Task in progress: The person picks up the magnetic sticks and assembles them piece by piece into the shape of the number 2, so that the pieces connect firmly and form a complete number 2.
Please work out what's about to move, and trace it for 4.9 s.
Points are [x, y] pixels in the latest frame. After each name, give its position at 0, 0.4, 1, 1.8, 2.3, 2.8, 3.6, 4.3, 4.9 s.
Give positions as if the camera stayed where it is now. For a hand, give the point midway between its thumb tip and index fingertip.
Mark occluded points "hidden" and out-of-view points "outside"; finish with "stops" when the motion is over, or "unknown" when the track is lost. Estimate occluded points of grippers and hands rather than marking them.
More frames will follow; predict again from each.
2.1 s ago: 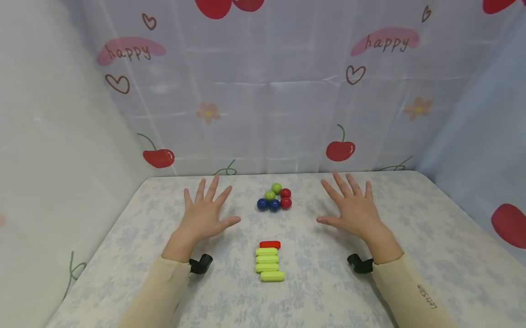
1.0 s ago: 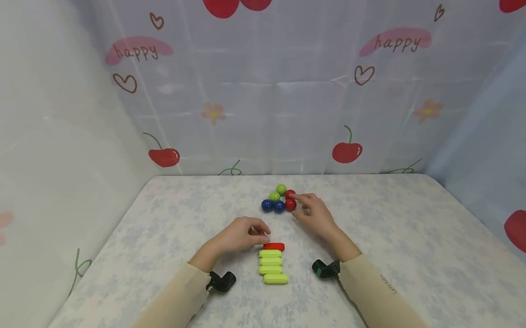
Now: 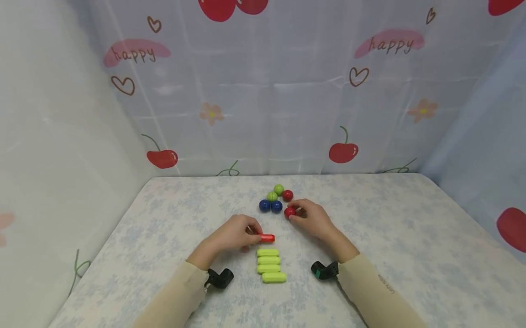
red magnetic stick: [266, 239] [271, 223] [276, 220] [279, 221] [280, 218] stops
blue magnetic ball: [265, 206] [265, 206] [265, 206] [265, 206] [265, 206] [265, 206] [260, 211] [267, 217] [266, 217]
left hand: [264, 238] [269, 223] [274, 221] [275, 220] [267, 208] [268, 206] [263, 210] [270, 216] [271, 215]

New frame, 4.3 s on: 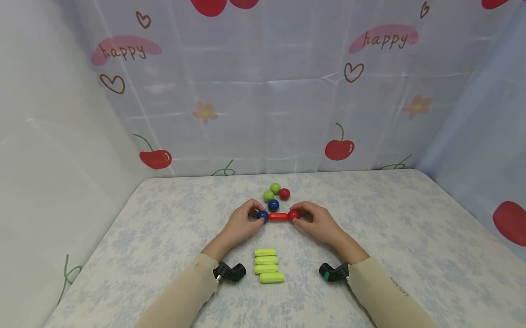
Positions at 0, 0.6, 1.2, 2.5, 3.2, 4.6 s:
yellow-green magnetic stick: [265, 252] [265, 252] [265, 252] [262, 252] [262, 251] [299, 223]
right hand: [293, 216] [293, 213] [294, 212] [264, 249] [264, 249] [304, 225]

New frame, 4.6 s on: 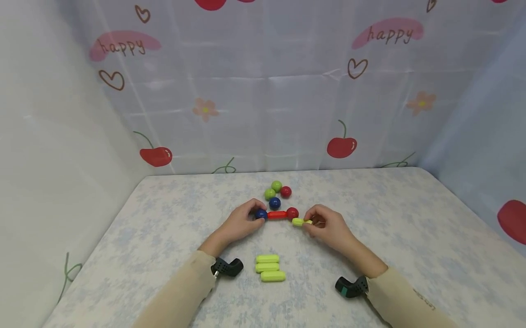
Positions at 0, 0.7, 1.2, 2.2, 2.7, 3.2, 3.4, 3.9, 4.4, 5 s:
yellow-green magnetic stick: [301, 221] [302, 221] [296, 224] [293, 230] stops
red magnetic ball: [286, 192] [286, 192] [286, 192] [286, 192] [286, 192] [286, 192] [286, 192] [285, 194] [287, 195] [292, 202]
right hand: [306, 224] [304, 225] [299, 229] [298, 230] [298, 227] [302, 200] [296, 191] [289, 193] [290, 193] [294, 201]

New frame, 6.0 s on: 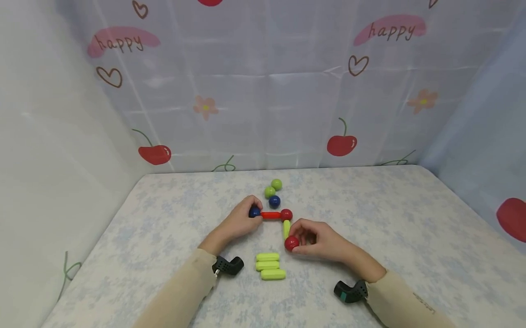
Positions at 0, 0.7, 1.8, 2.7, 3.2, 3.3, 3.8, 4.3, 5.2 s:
yellow-green magnetic stick: [268, 257] [268, 257] [268, 257] [268, 257] [268, 257] [268, 257] [269, 258] [267, 255] [265, 239]
left hand: [264, 213] [282, 213] [280, 212] [268, 196] [269, 211] [269, 226] [270, 256] [269, 255] [266, 238]
right hand: [293, 243] [293, 245] [293, 242] [291, 237] [292, 234] stops

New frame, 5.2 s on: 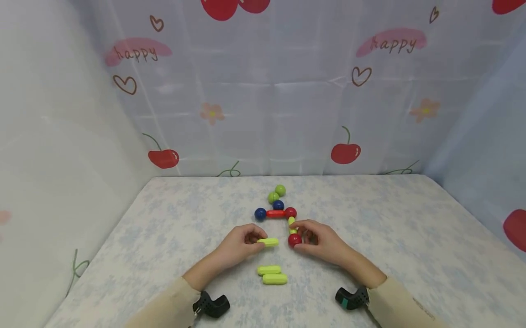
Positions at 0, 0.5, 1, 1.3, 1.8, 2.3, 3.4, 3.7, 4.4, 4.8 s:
yellow-green magnetic stick: [268, 242] [276, 235] [277, 238] stops
left hand: [269, 242] [276, 234] [276, 237] [276, 238] [277, 240] [277, 239] [268, 203] [270, 190] [278, 197] [276, 199]

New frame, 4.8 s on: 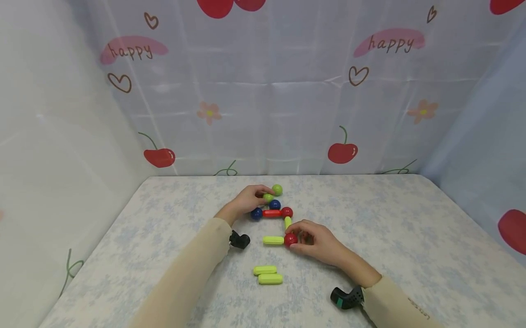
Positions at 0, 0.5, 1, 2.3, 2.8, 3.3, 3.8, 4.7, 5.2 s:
green magnetic ball: [268, 197] [264, 194] [259, 202] [257, 239] [257, 237] [259, 233] stops
yellow-green magnetic stick: [265, 270] [265, 270] [265, 270] [265, 270] [265, 270] [265, 270] [266, 270] [260, 258] [249, 237]
left hand: [273, 198] [269, 193] [265, 200] [261, 236] [260, 235] [257, 237] [266, 270] [260, 258] [249, 240]

